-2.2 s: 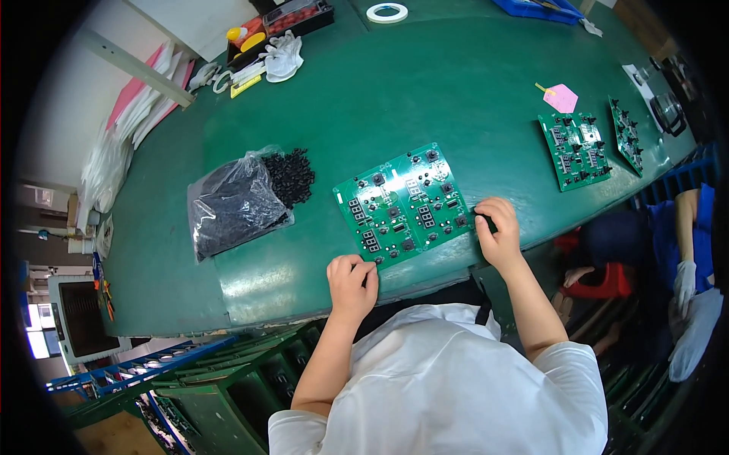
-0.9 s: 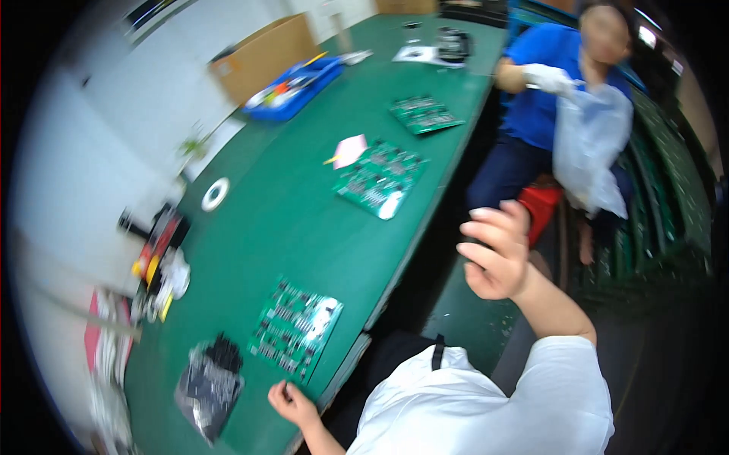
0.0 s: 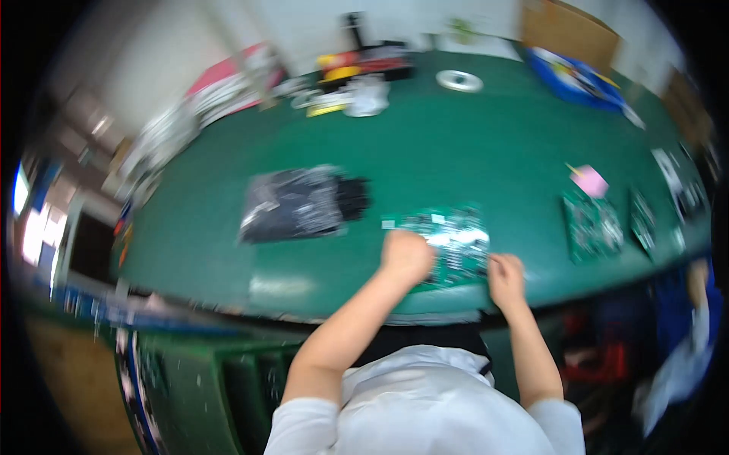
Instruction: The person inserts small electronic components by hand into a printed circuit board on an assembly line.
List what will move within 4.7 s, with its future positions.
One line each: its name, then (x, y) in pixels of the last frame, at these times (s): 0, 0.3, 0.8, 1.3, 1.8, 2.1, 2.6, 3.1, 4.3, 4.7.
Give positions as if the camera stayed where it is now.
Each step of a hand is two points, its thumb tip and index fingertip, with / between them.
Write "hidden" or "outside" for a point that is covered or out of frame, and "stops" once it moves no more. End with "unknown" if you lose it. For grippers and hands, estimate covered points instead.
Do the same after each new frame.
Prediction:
green circuit board: (439, 247) (471, 243) (443, 253) (368, 271) (210, 349) (167, 420) (175, 426) (183, 402) hidden hidden
left hand: (429, 254)/(419, 255) (454, 255)/(453, 249) (428, 251)/(416, 256) (339, 264)/(329, 273) (186, 357)/(187, 366) (151, 421)/(163, 429) (161, 422)/(169, 427) (166, 406)/(171, 411) (189, 292)/(183, 289) (136, 251)/(126, 244)
right hand: (494, 265)/(493, 260) (520, 261)/(520, 256) (652, 338)/(676, 330) (539, 336)/(594, 332) (453, 265)/(449, 244) (424, 255)/(418, 239) (386, 255)/(380, 242) (403, 255)/(399, 244) (524, 251)/(545, 231) (590, 262)/(612, 250)

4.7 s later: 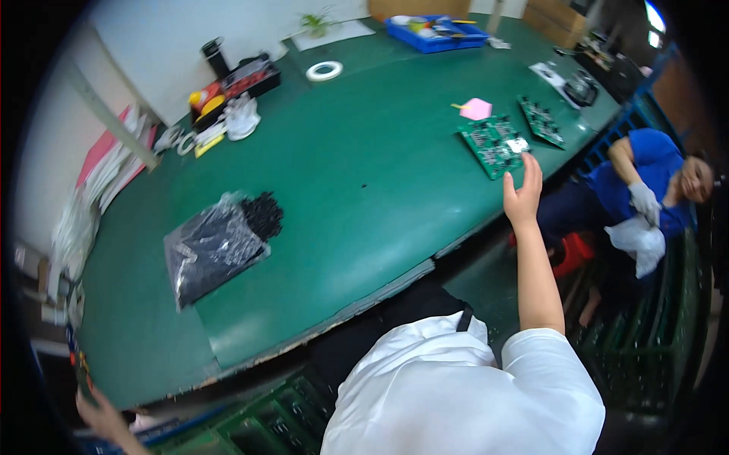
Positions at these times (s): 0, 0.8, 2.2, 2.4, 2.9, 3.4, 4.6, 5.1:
green circuit board: (496, 144) (491, 149) (330, 232) (339, 231) (349, 232) (360, 231) stops
left hand: (88, 389)/(76, 386) (362, 198)/(356, 191) (280, 292)/(275, 288) (279, 286)/(276, 283) (308, 281)/(310, 290) (322, 279)/(317, 279) (330, 272)/(327, 267) (328, 272)/(326, 270)
right hand: (508, 174)/(524, 153) (494, 149)/(495, 144) (319, 241)/(323, 235) (354, 233)/(363, 233) (357, 210)/(359, 208) (292, 226)/(295, 223) (296, 211)/(297, 206) (391, 228)/(394, 224)

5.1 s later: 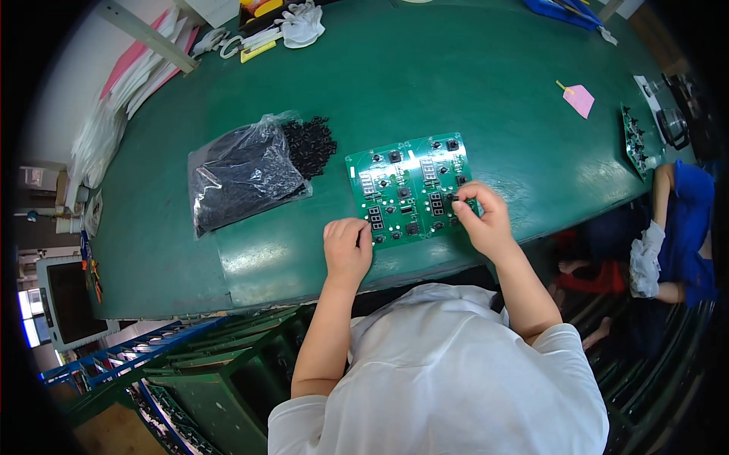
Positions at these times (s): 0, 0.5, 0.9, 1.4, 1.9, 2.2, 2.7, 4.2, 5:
left hand: (367, 228)/(365, 225) (367, 225)/(365, 223) (368, 227)/(368, 225) (369, 223)/(367, 220) (372, 218)/(371, 216) (369, 219)/(369, 216) (427, 223)/(427, 214) (376, 147)/(373, 145) (310, 156)/(310, 153)
right hand: (454, 204)/(460, 202) (437, 236)/(440, 232) (437, 231)/(441, 228) (434, 236)/(438, 234) (465, 199)/(468, 196) (461, 194)/(462, 192) (434, 226)/(438, 221) (435, 126)/(437, 126) (335, 118)/(330, 115)

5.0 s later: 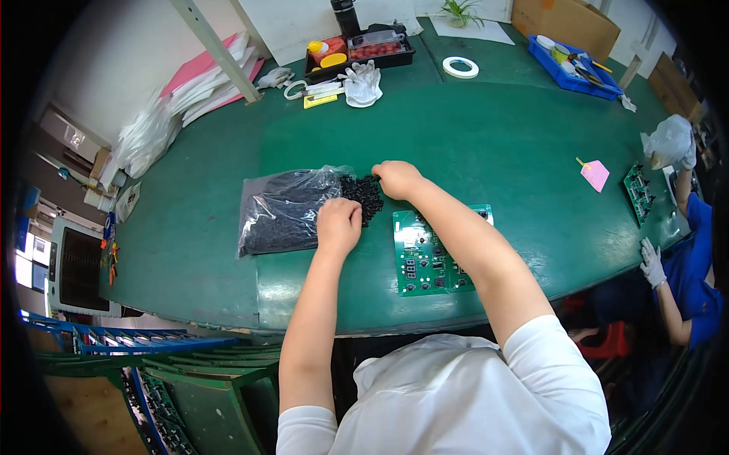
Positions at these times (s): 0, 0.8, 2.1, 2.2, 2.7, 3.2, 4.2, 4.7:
left hand: (356, 209)/(357, 207) (376, 201)/(374, 200) (414, 240)/(414, 235) (418, 239)/(417, 235) (414, 234)/(413, 231) (413, 241)/(416, 235) (352, 199)/(351, 200) (398, 239)/(399, 237)
right hand: (381, 179)/(377, 175) (487, 223)/(486, 219) (565, 239)/(566, 239) (557, 239)/(556, 236) (485, 226)/(483, 219) (474, 226)/(473, 228) (394, 204)/(394, 203) (391, 193)/(391, 191)

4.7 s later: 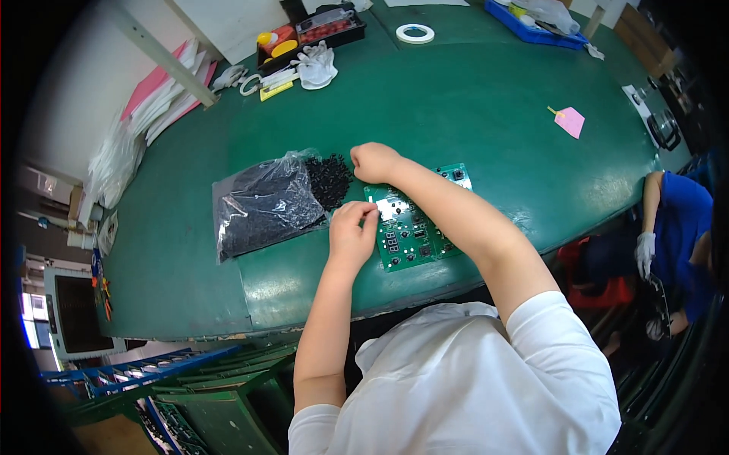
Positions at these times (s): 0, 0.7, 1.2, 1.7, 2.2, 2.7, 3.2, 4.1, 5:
left hand: (375, 213)/(375, 210) (398, 201)/(396, 202) (397, 211)/(395, 207) (356, 178)/(356, 167) (335, 172)/(333, 171) (323, 163)/(320, 158) (404, 229)/(409, 221) (392, 270)/(390, 263) (382, 231)/(382, 221)
right hand: (362, 168)/(361, 165) (459, 182)/(454, 178) (444, 192)/(448, 194) (451, 202)/(450, 201) (489, 216)/(486, 214) (487, 216)/(485, 215) (426, 244)/(417, 234) (474, 218)/(473, 213) (465, 214)/(467, 213)

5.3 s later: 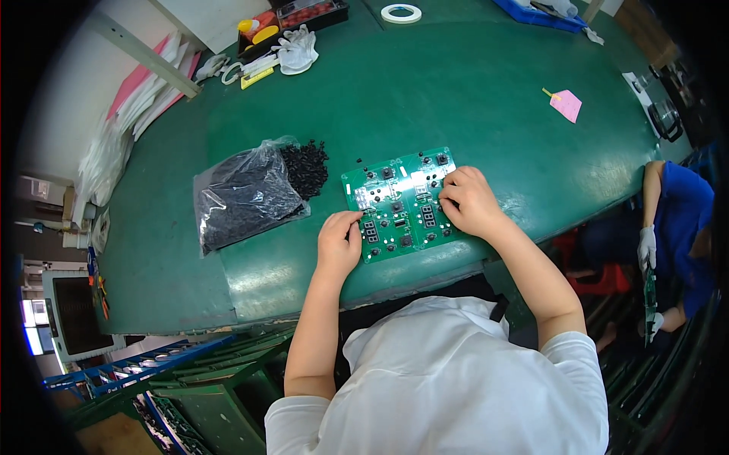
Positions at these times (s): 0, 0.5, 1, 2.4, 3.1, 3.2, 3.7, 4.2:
small black component: (359, 160) (359, 160) (366, 133) hidden hidden hidden hidden hidden
left hand: (357, 223)/(358, 215) (359, 222)/(357, 219) (331, 203)/(329, 196) (379, 220)/(377, 221) (314, 196)/(316, 195) (312, 194)/(314, 194) (385, 212)/(384, 209) (385, 214)/(383, 216)
right hand: (445, 200)/(446, 199) (370, 153)/(370, 149) (372, 134)/(372, 134) (437, 200)/(442, 203) (440, 212)/(434, 200) (439, 208)/(433, 196) (434, 199)/(432, 192) (337, 147)/(337, 147)

